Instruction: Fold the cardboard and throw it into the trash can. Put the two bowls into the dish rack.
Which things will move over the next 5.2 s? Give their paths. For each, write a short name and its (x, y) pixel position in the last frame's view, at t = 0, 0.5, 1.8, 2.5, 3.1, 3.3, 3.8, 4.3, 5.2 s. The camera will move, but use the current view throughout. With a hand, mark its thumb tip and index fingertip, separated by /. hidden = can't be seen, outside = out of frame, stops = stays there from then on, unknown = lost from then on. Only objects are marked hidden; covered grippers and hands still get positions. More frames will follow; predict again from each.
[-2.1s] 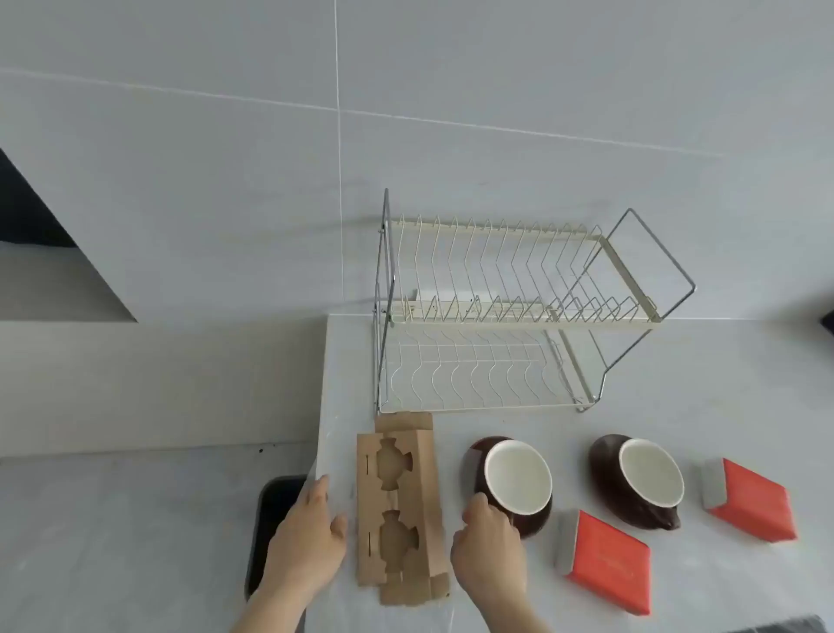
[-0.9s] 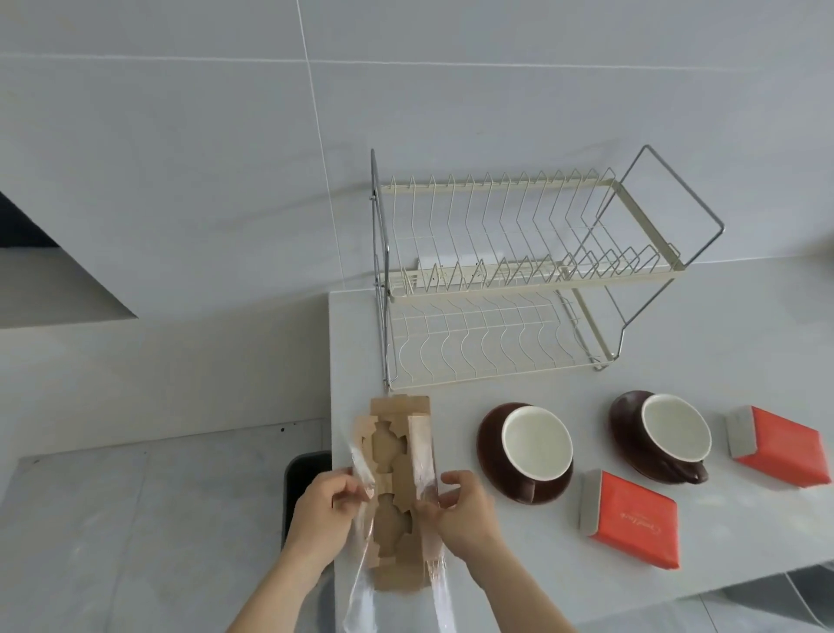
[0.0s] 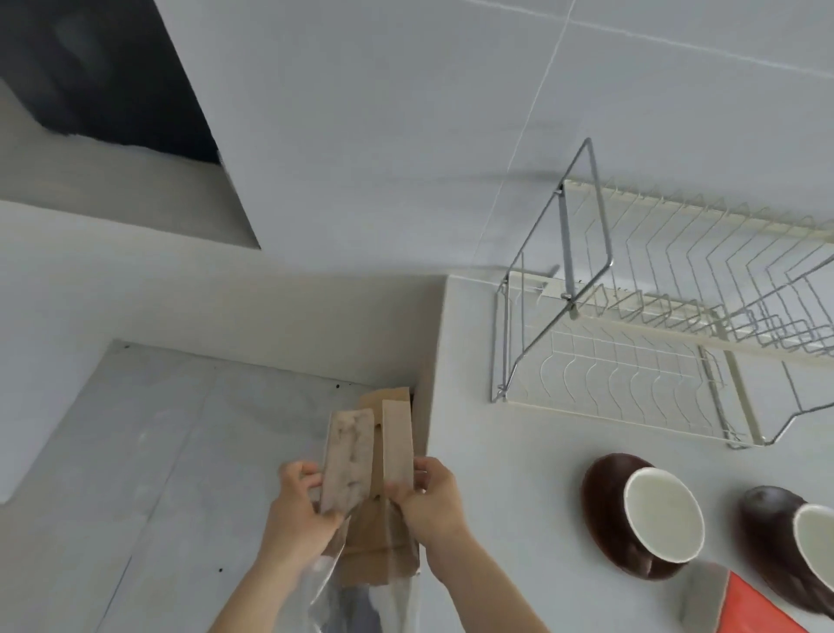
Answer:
brown cardboard insert with clear plastic wrap: (371, 488) (357, 521) (365, 482) (365, 482) (365, 482) hidden hidden hidden hidden
brown cup with saucer: (648, 517) (648, 517) (648, 517) (648, 517) (648, 517) (648, 517) (648, 517) (653, 519) (664, 522)
left hand: (348, 509)/(319, 471) (317, 505)/(307, 493) (339, 460)/(335, 448) (324, 421)/(322, 397) (436, 412)/(427, 374) (494, 435)/(478, 395) (623, 475)/(588, 439) (631, 483)/(591, 455) (651, 503)/(629, 511)
right hand: (385, 488)/(396, 469) (360, 482)/(372, 474) (362, 466)/(376, 454) (357, 432)/(379, 395) (476, 440)/(494, 393) (549, 458)/(563, 409) (696, 499)/(712, 462) (688, 513)/(692, 505) (692, 508)/(698, 531)

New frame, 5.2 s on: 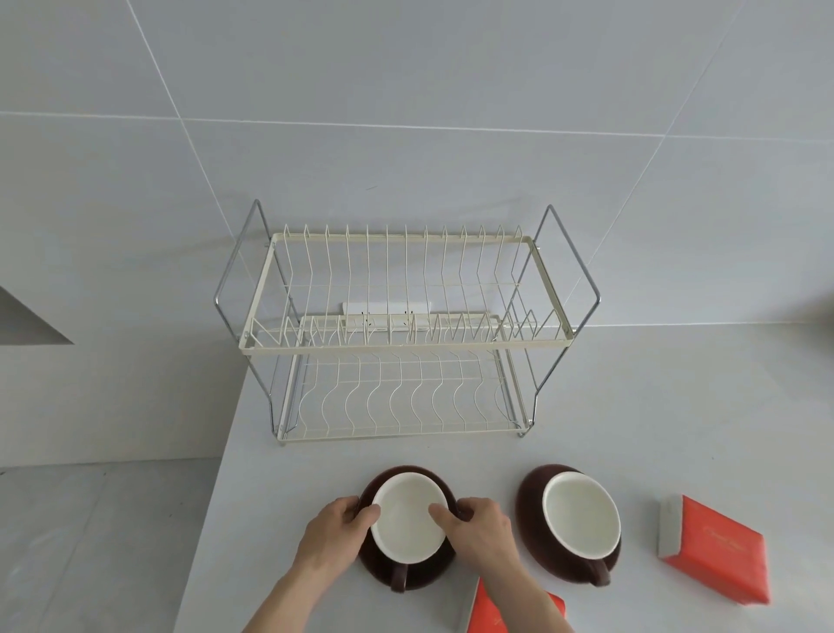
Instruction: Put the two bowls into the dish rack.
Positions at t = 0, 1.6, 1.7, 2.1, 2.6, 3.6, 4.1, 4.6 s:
brown cup with saucer: (408, 525) (360, 356) (357, 349) (357, 339) stops
left hand: (376, 509)/(376, 522) (330, 343)/(332, 369) (331, 336)/(329, 362) (331, 335)/(329, 353) (326, 330)/(312, 323) unknown
right hand: (434, 504)/(447, 525) (383, 342)/(401, 366) (377, 336)/(393, 355) (382, 328)/(387, 344) (382, 327)/(397, 329) (375, 323)/(418, 305) (415, 373)/(451, 331) (501, 442)/(534, 404)

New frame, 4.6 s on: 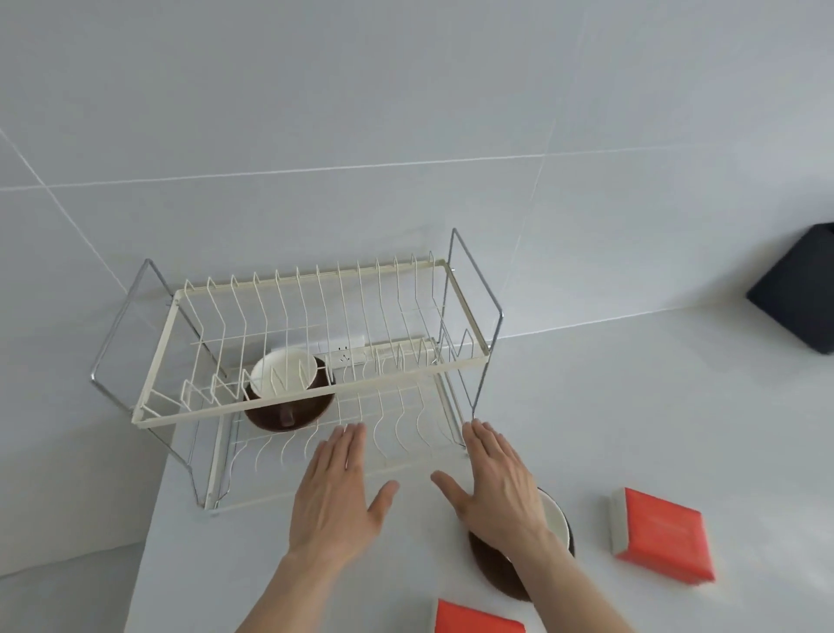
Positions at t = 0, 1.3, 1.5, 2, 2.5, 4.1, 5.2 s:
brown cup with saucer: (532, 543) (510, 539) (507, 540) (456, 506) (400, 452) hidden (387, 365)
left hand: (393, 479)/(360, 424) (510, 537)/(482, 530) (504, 538)/(479, 528) (437, 505)/(426, 496) (372, 441)/(371, 444) unknown
right hand: (435, 471)/(467, 424) (559, 519)/(574, 547) (556, 520)/(562, 541) (492, 484)/(499, 496) (424, 425)/(437, 441) unknown

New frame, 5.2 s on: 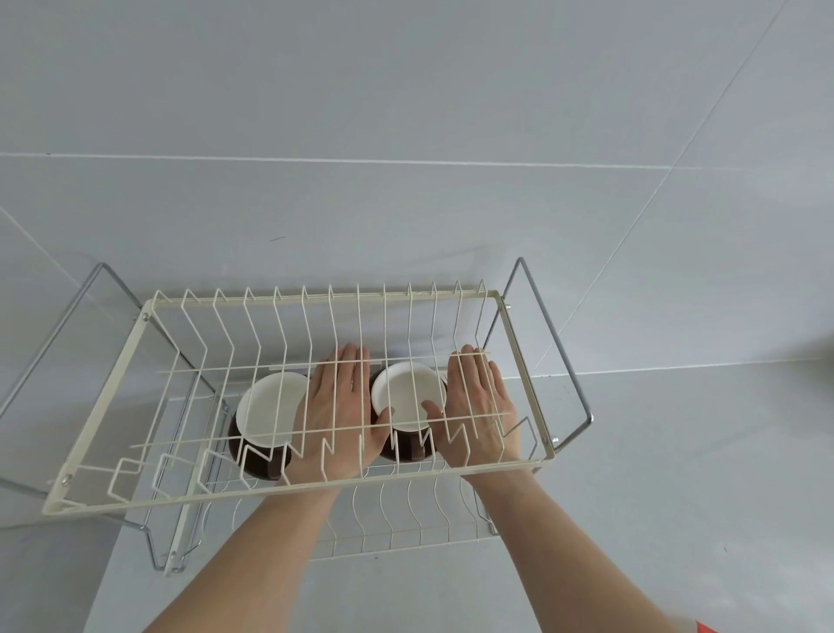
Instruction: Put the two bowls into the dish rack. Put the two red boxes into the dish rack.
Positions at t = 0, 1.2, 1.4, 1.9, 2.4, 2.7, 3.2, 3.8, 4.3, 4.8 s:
red box: outside outside outside outside outside outside outside (560, 539) (472, 351) (235, 293)
red box: (704, 628) (704, 628) (704, 628) (704, 628) (704, 628) outside outside (698, 477) (719, 310) (474, 260)
left hand: (389, 403)/(358, 361) outside/(288, 608) outside outside outside outside outside outside/(665, 531) (602, 557)/(584, 273) (247, 413)/(198, 200)
right hand: (432, 388)/(460, 368) outside/(474, 609) outside outside outside outside outside/(732, 612) (751, 583)/(789, 453) (804, 443)/outside (465, 349)/(497, 161)

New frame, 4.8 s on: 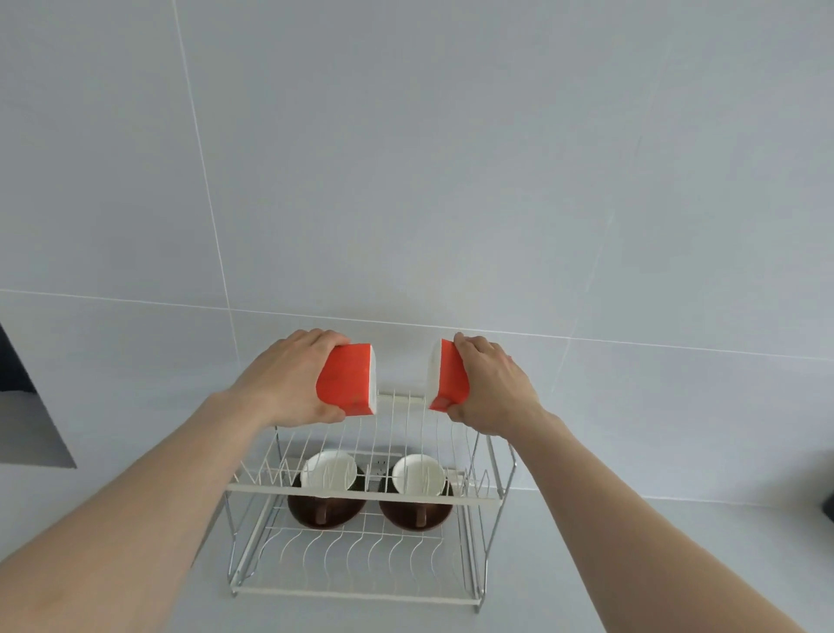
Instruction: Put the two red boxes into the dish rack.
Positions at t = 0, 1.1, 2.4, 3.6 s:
red box: (341, 378) (327, 434) stops
red box: (457, 376) (412, 434) stops
left hand: (352, 418)/(349, 337) (330, 456)/(337, 391) (325, 445)/(336, 401) (328, 448)/(336, 403)
right hand: (443, 407)/(460, 332) (397, 458)/(406, 400) (421, 456)/(418, 422) (399, 448)/(417, 413)

